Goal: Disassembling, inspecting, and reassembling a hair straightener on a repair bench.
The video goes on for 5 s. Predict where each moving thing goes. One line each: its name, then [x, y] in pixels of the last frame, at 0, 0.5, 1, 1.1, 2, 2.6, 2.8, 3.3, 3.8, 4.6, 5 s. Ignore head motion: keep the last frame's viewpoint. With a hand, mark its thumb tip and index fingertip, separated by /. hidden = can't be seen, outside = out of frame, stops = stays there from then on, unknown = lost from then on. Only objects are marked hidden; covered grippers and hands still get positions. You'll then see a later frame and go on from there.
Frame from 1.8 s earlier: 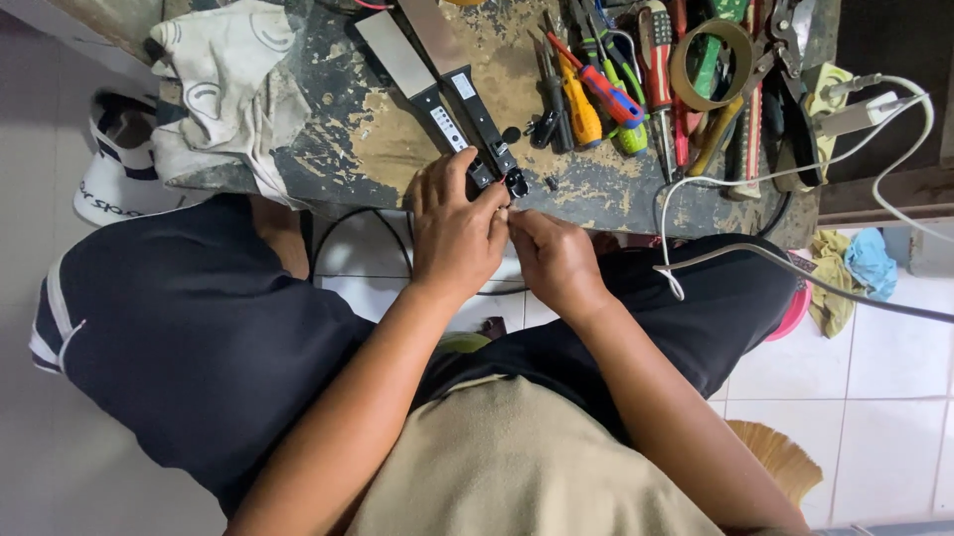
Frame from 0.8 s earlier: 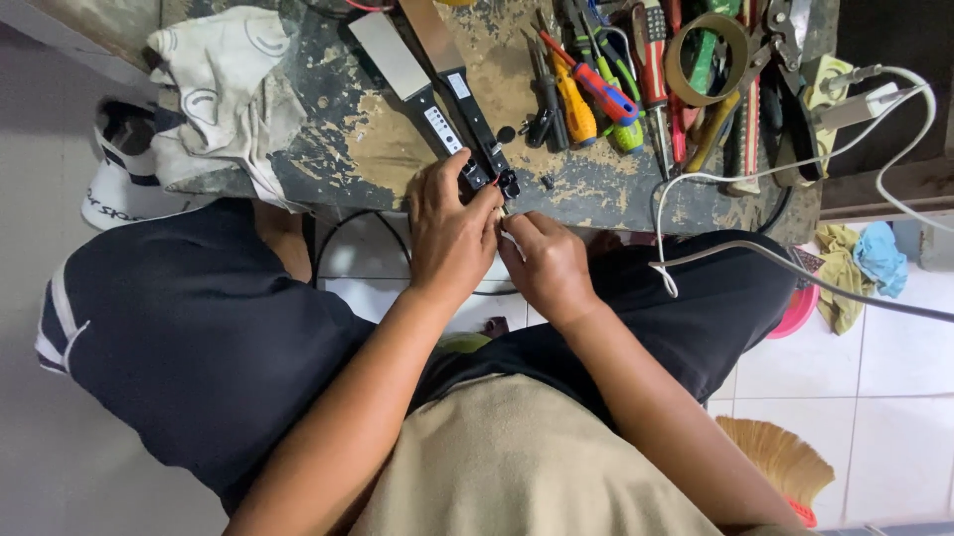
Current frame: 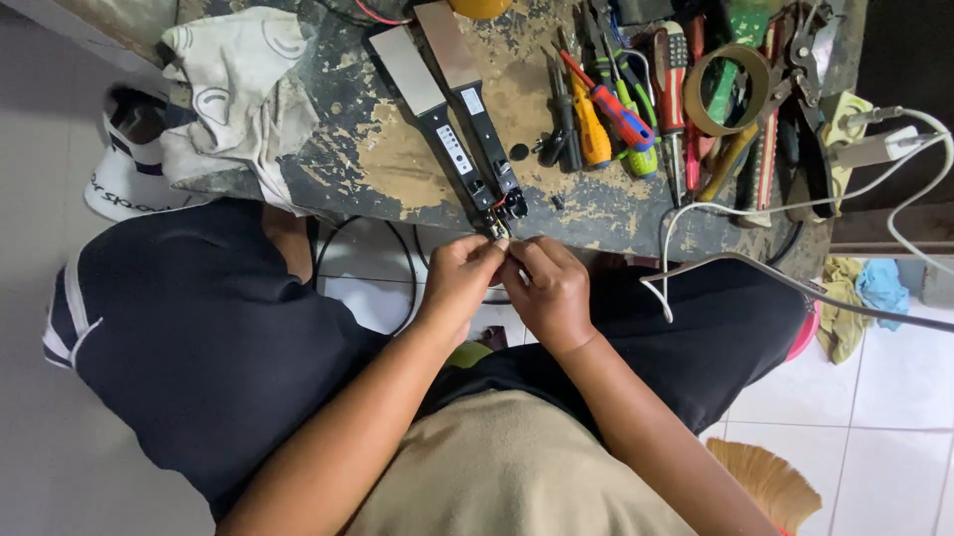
black plastic cover piece: [553, 147] [553, 147] [553, 147] [553, 147] [546, 142] [508, 206] [498, 224] [499, 225] [498, 226] stops
right hand: [510, 252]/[506, 251] [515, 263]/[518, 246] [515, 261]/[520, 257] [514, 260]/[519, 257] [557, 166]/[567, 137] [533, 237]/[519, 191] [519, 245]/[499, 206] [521, 243]/[494, 204] [522, 240]/[496, 209] [518, 244]/[499, 225] [513, 258]/[519, 227]

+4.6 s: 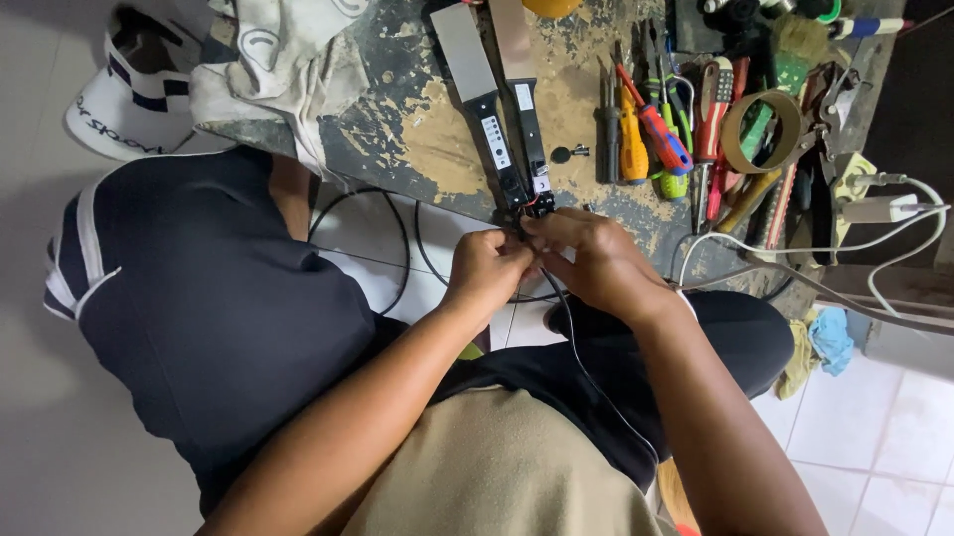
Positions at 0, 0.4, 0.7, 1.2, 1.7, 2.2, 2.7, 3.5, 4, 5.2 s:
red and blue screwdriver: [657, 130] [657, 130] [657, 130] [657, 130] [657, 130] [657, 130] [657, 130] [675, 138] [622, 241] [591, 215]
left hand: [528, 257]/[532, 273] [535, 245]/[529, 266] [538, 245]/[529, 261] [539, 238]/[533, 252] [543, 239]/[534, 255] [540, 241]/[533, 261] [533, 246]/[531, 262] [541, 242]/[536, 258] stops
right hand: [546, 259]/[532, 238] [532, 271]/[542, 242] [527, 263]/[532, 254] [532, 260]/[542, 252] [533, 247]/[538, 255] [530, 255]/[534, 258] [529, 256]/[534, 254] [671, 154]/[693, 134] [641, 249]/[648, 224] [593, 218]/[591, 196]

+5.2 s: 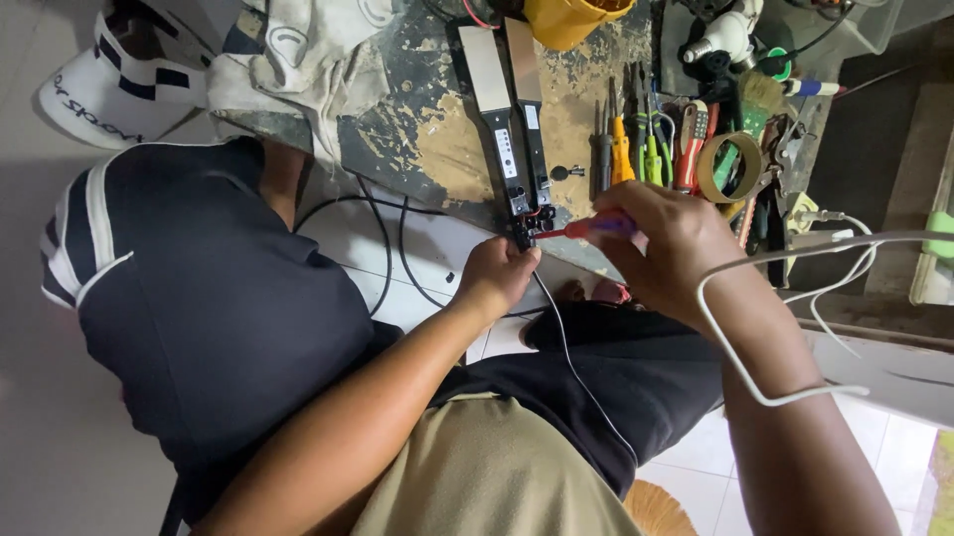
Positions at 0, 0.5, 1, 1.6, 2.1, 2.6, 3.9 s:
right hand: [596, 231]/[596, 212] [583, 215]/[606, 207] [581, 215]/[607, 221] [579, 214]/[606, 218] [587, 235]/[593, 212] [584, 224]/[615, 225] [573, 230]/[585, 226]

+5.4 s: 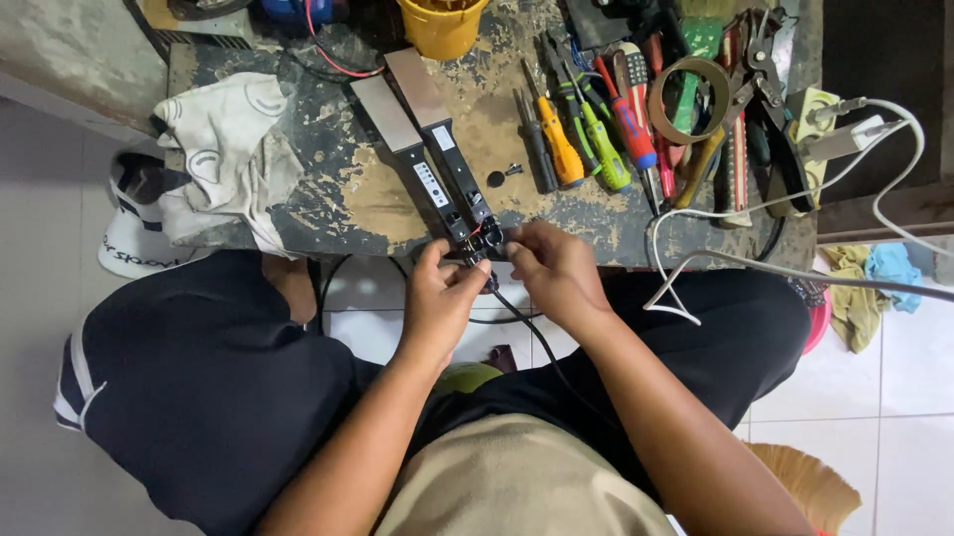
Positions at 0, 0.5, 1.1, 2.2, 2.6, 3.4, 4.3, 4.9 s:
left hand: [489, 263]/[463, 245] [480, 263]/[452, 244] [475, 271]/[456, 245] [483, 268]/[447, 246] [477, 266]/[446, 246] [481, 266]/[464, 244] [468, 263]/[456, 244] [474, 258]/[455, 238]
right hand: [508, 251]/[506, 239] [501, 258]/[502, 230] [490, 247]/[483, 234] [479, 241]/[483, 218] [483, 241]/[488, 219] [479, 236]/[484, 216] [473, 244]/[481, 220] [468, 253]/[477, 229]

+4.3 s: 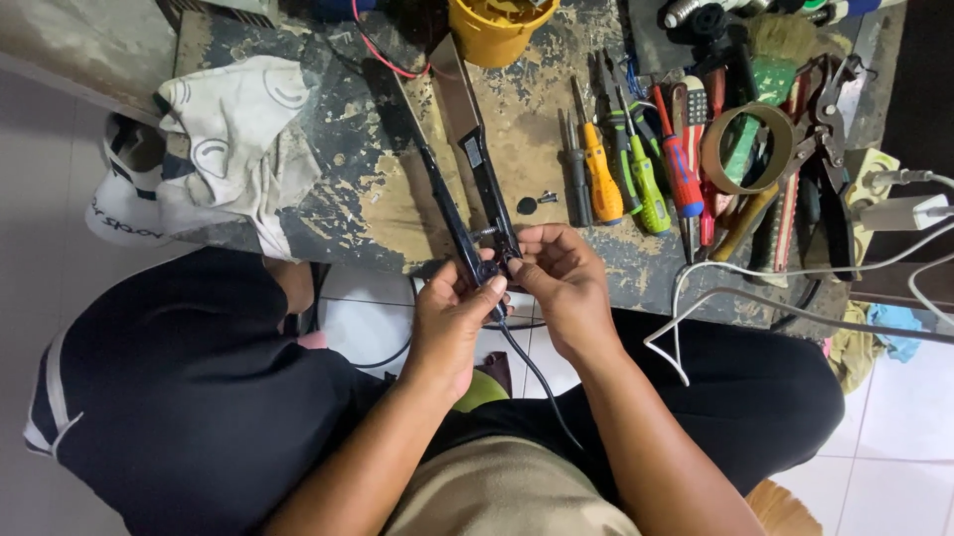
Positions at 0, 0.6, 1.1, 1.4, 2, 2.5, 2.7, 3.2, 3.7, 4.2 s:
left hand: [500, 283]/[488, 256] [509, 281]/[489, 251] [488, 274]/[480, 252] [481, 274]/[475, 254] [482, 275]/[477, 251] [491, 287]/[488, 266] [494, 288]/[491, 268] [491, 281]/[488, 270] [484, 262]/[474, 243] [482, 257]/[479, 247]
right hand: [508, 261]/[519, 235] [501, 269]/[514, 244] [504, 267]/[514, 242] [503, 267]/[513, 244] [506, 270]/[510, 242] [504, 288]/[509, 243] [504, 291]/[511, 246] [506, 284]/[511, 243] [502, 287]/[502, 238] [480, 302]/[488, 243]

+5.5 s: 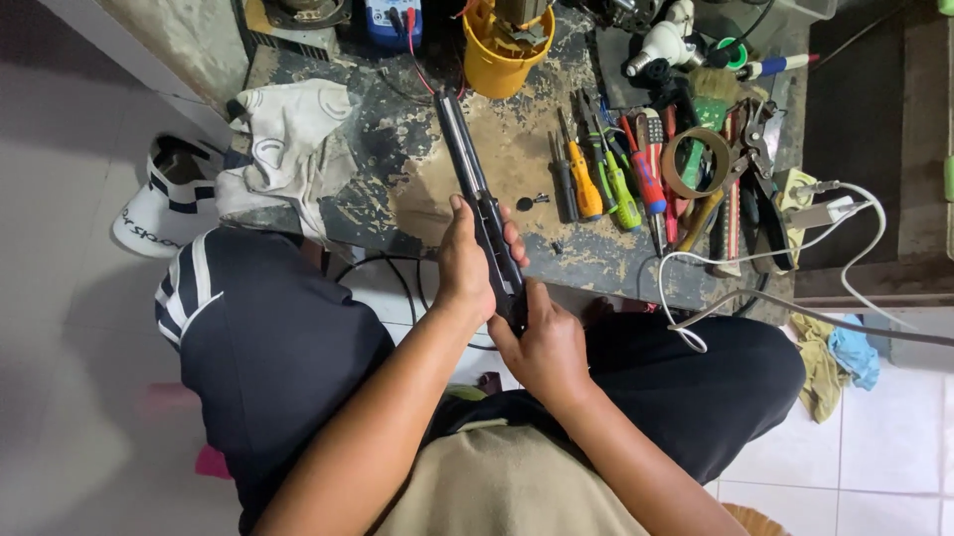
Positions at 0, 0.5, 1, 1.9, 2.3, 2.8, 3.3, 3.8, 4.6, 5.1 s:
black hair straightener: [481, 208] [485, 211] [476, 210] [477, 207] [468, 209] [441, 193] [445, 193] [455, 192] stops
small metal screw: [541, 198] [541, 198] [541, 198] [541, 198] [541, 198] [541, 198] hidden hidden [496, 280] [512, 267]
small black plastic pin: hidden hidden [560, 249] [560, 249] [560, 249] [553, 239] [529, 217] stops
left hand: [446, 195]/[502, 212] [455, 197]/[506, 217] [438, 193]/[492, 205] [443, 194]/[497, 207] [431, 193]/[482, 208] [404, 182]/[460, 195] [406, 178]/[462, 195] [419, 180]/[472, 200] [412, 185]/[466, 201] [428, 189]/[470, 188]
right hand: [493, 315]/[522, 283] [490, 324]/[521, 285] [492, 320]/[522, 301] [486, 319]/[513, 310] [526, 288]/[524, 281] [553, 248]/[563, 247] [553, 203]/[556, 202] [548, 206]/[555, 203] [501, 284]/[500, 282] [519, 268]/[522, 264]

